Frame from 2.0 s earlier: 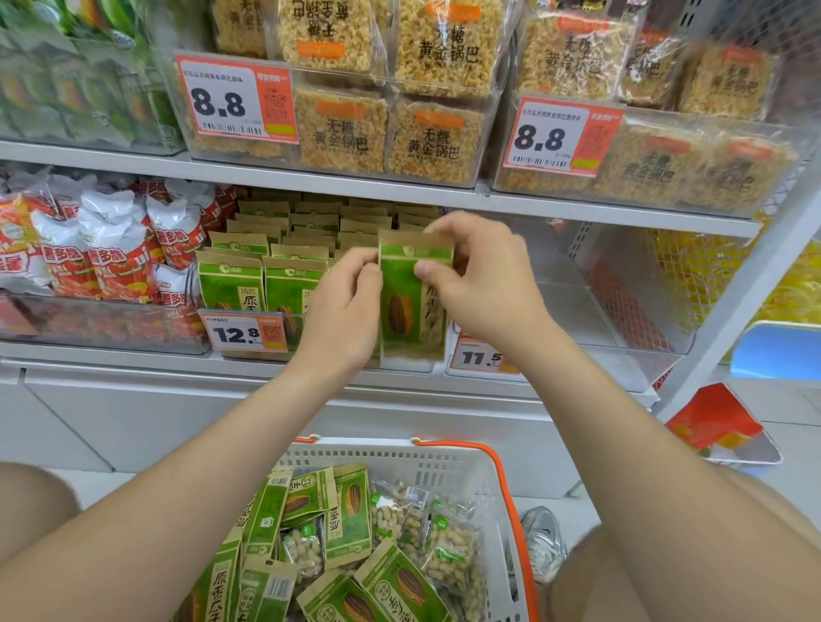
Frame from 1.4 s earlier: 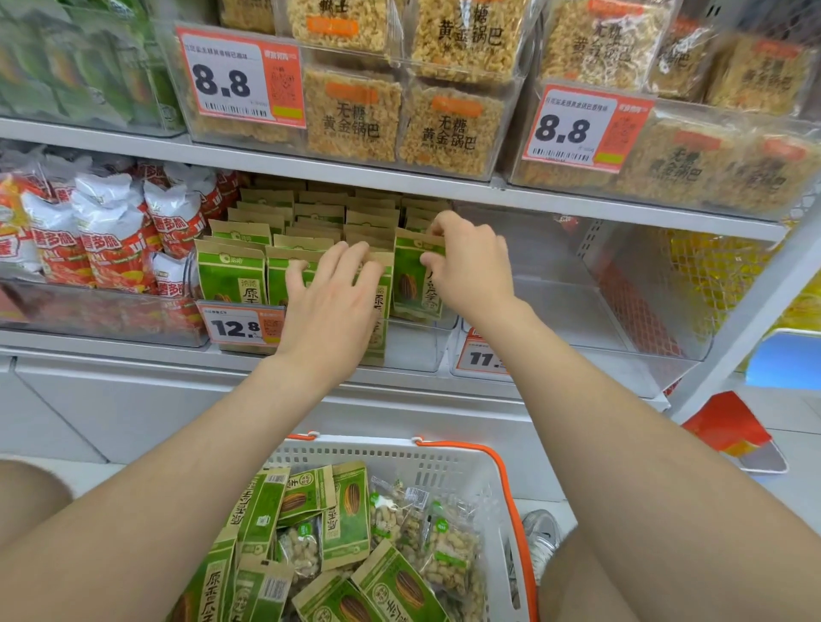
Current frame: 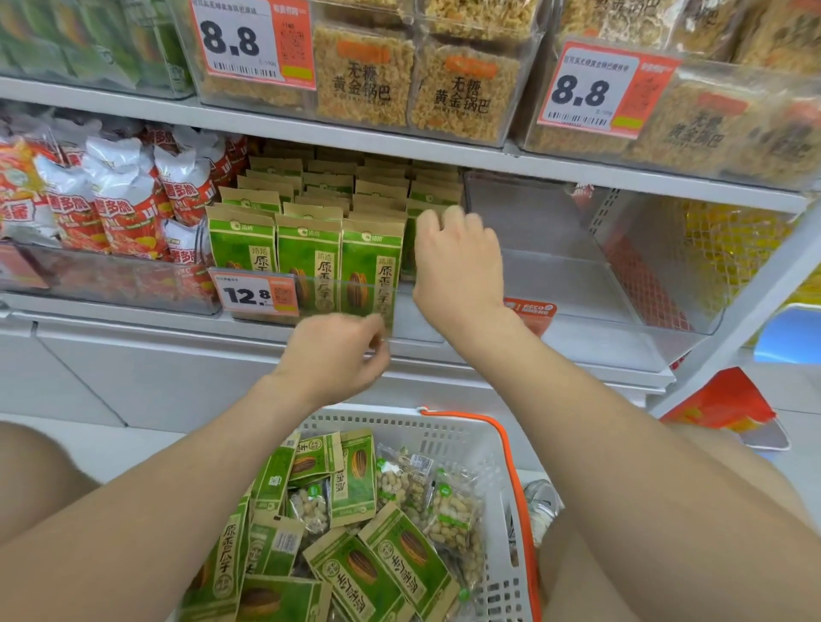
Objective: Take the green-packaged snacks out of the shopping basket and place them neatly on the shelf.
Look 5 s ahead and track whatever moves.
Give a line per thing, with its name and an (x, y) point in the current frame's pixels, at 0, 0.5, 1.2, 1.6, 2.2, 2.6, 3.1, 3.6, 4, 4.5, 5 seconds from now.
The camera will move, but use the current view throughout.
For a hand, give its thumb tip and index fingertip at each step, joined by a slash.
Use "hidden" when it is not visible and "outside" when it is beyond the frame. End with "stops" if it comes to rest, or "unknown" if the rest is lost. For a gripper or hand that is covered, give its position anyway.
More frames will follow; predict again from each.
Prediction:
green sunflower seed packet: (353, 477) (358, 450) (395, 451) (419, 382) (379, 302) (375, 272) (382, 265) (392, 278) (455, 196) (430, 247) (423, 252)
left hand: (384, 341)/(370, 346) (342, 497)/(394, 486) (396, 434)/(393, 431) (390, 319)/(404, 338) (391, 220)/(400, 251) (383, 196)/(391, 230) (386, 192)/(386, 224) (377, 210)/(374, 227) (379, 240)/(373, 245) (373, 289)/(390, 279) (379, 287)/(388, 283)
right hand: (440, 269)/(431, 239) (401, 385)/(394, 377) (421, 379)/(418, 381) (402, 325)/(421, 310) (389, 246)/(423, 271) (390, 220)/(417, 250) (404, 214)/(413, 237) (425, 262)/(417, 267) (484, 161)/(479, 163) (454, 221)/(442, 217) (438, 235)/(440, 208)

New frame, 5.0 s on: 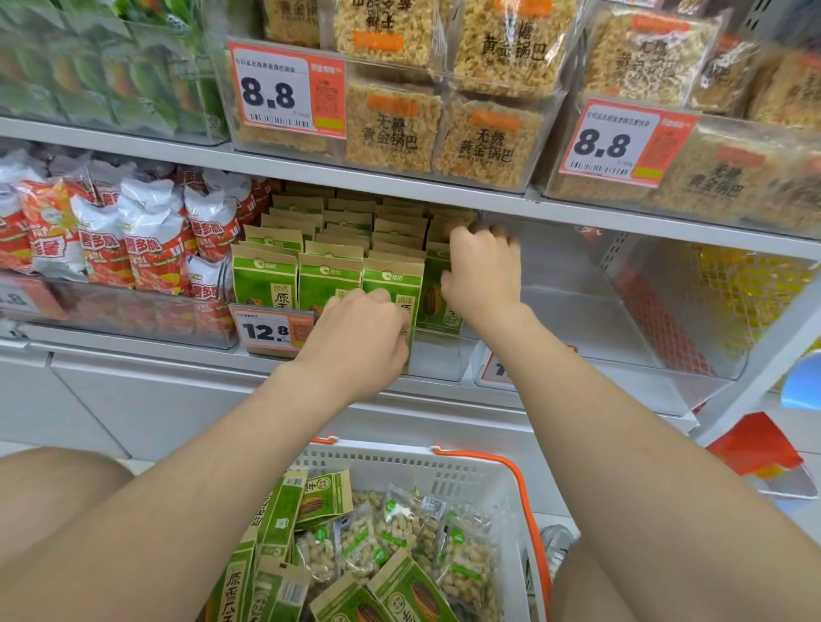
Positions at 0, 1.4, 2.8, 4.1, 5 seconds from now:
green sunflower seed packet: (440, 290) (462, 347) stops
green sunflower seed packet: (346, 603) outside (449, 443) (432, 352) (467, 275)
left hand: (399, 327)/(408, 322) outside (431, 388)/(426, 411) (410, 283)/(400, 347) (396, 343)/(406, 322)
right hand: (457, 274)/(458, 248) (439, 471)/(436, 477) (429, 349)/(463, 397) (453, 299)/(442, 318) (466, 248)/(479, 260)

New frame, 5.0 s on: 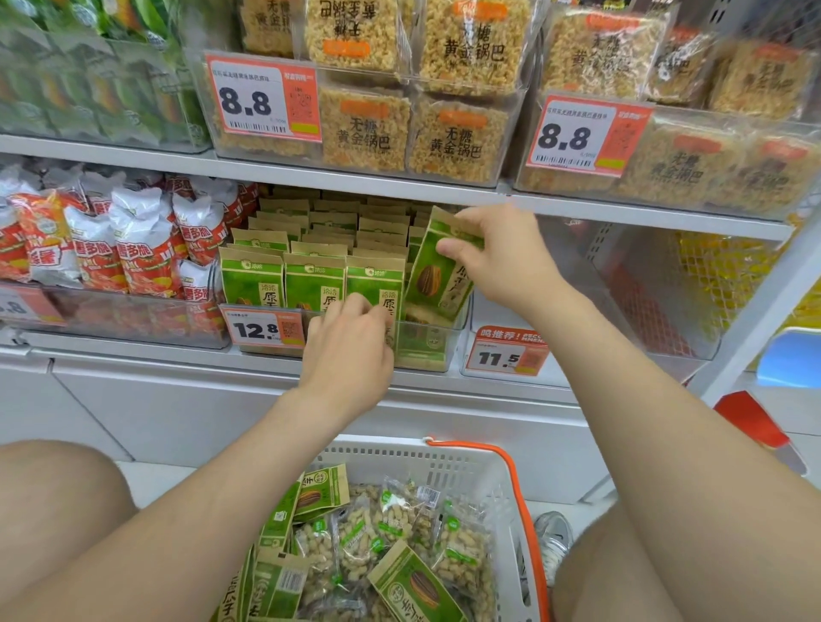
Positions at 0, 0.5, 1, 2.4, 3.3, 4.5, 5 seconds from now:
green sunflower seed packet: (443, 267) (424, 315) (420, 311) (437, 303) stops
green sunflower seed packet: (416, 587) (416, 587) (416, 587) (416, 587) outside (427, 364) (427, 334)
left hand: (379, 335)/(389, 315) (382, 342)/(383, 339) (384, 343)/(383, 343) (389, 437)/(382, 428) (392, 607)/(427, 565) (396, 298)/(402, 335) (395, 275)/(417, 332)
right hand: (442, 242)/(455, 253) (427, 302)/(427, 276) (420, 321)/(436, 283) (424, 375)/(413, 367) (434, 424)/(441, 430) (408, 289)/(424, 317) (441, 258)/(443, 309)

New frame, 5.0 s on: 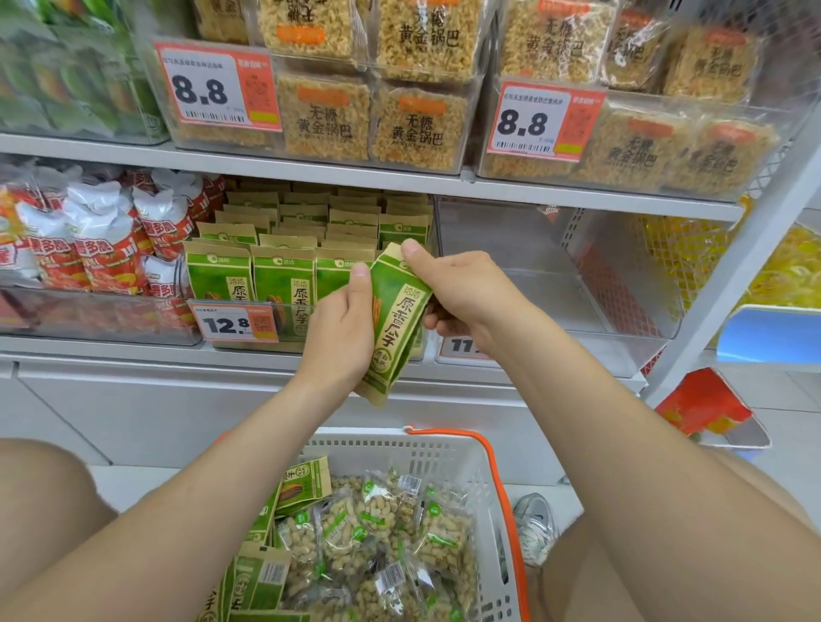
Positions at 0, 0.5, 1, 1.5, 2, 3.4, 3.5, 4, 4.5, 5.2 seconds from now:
green sunflower seed packet: (391, 321) (373, 307) (401, 244) (398, 280) (393, 302) stops
green sunflower seed packet: (219, 596) (219, 596) (219, 596) (219, 596) (219, 596) (219, 596) (219, 596) outside (233, 539) (330, 333)
left hand: (360, 263)/(386, 320) (352, 248)/(372, 265) (354, 253)/(363, 236) (343, 297)/(339, 260) (340, 294)/(340, 256) (269, 486)/(283, 479) (248, 511)/(275, 506) (225, 544)/(240, 538) (327, 416)/(318, 416) (355, 261)/(361, 290)
right hand: (406, 246)/(410, 296) (384, 259)/(415, 284) (408, 209)/(425, 223) (403, 248)/(404, 232) (403, 288)/(414, 274) (312, 429)/(307, 414) (300, 456)/(297, 437) (279, 483)/(266, 481) (319, 422)/(330, 394) (376, 280)/(393, 314)

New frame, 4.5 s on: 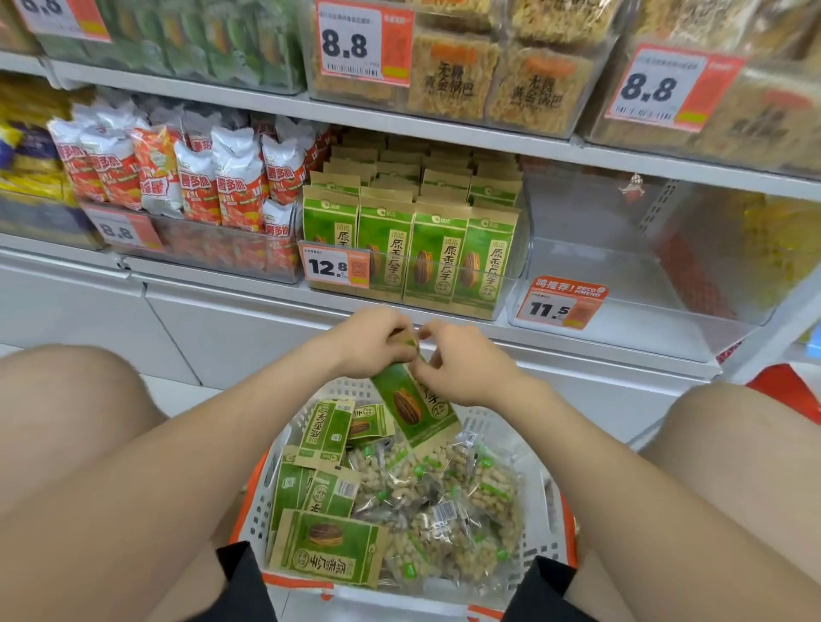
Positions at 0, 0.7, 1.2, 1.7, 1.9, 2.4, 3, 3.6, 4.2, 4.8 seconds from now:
green sunflower seed packet: (414, 401) (464, 277) (497, 258) (538, 196) (501, 241) (484, 264) (482, 264) (484, 260) (488, 265) (490, 265)
left hand: (415, 356)/(407, 355) (466, 214)/(468, 242) (520, 213)/(493, 212) (438, 248)/(444, 242) (439, 277)/(447, 268) (433, 281)/(447, 257) (435, 281)/(449, 261) (437, 280)/(451, 258) stops
right hand: (410, 358)/(417, 337) (487, 232)/(493, 267) (522, 246)/(511, 252) (560, 185)/(562, 175) (518, 218)/(514, 208) (494, 246)/(500, 239) (474, 280)/(497, 228) (471, 273)/(486, 184) (464, 251)/(487, 179) (509, 199)/(492, 193)

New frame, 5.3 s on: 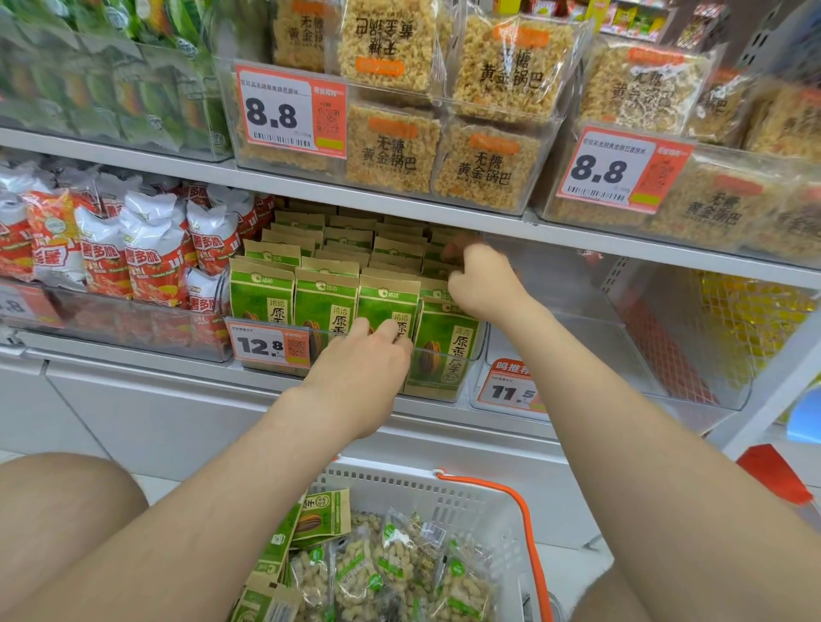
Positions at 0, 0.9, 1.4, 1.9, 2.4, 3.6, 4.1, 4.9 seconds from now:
green sunflower seed packet: (267, 603) (267, 603) (267, 603) (267, 603) (267, 603) (282, 615) (357, 428) (468, 284)
left hand: (384, 370)/(404, 331) (379, 374)/(402, 333) (380, 374)/(403, 335) (384, 374)/(403, 332) (386, 375)/(400, 346) (291, 552)/(274, 559) (322, 402)/(333, 394) (376, 342)/(402, 310)
right hand: (461, 277)/(446, 265) (451, 292)/(454, 312) (444, 282)/(444, 305) (446, 265)/(452, 280) (470, 338)/(461, 324) (380, 505)/(380, 518) (401, 510)/(368, 415) (495, 264)/(471, 248)

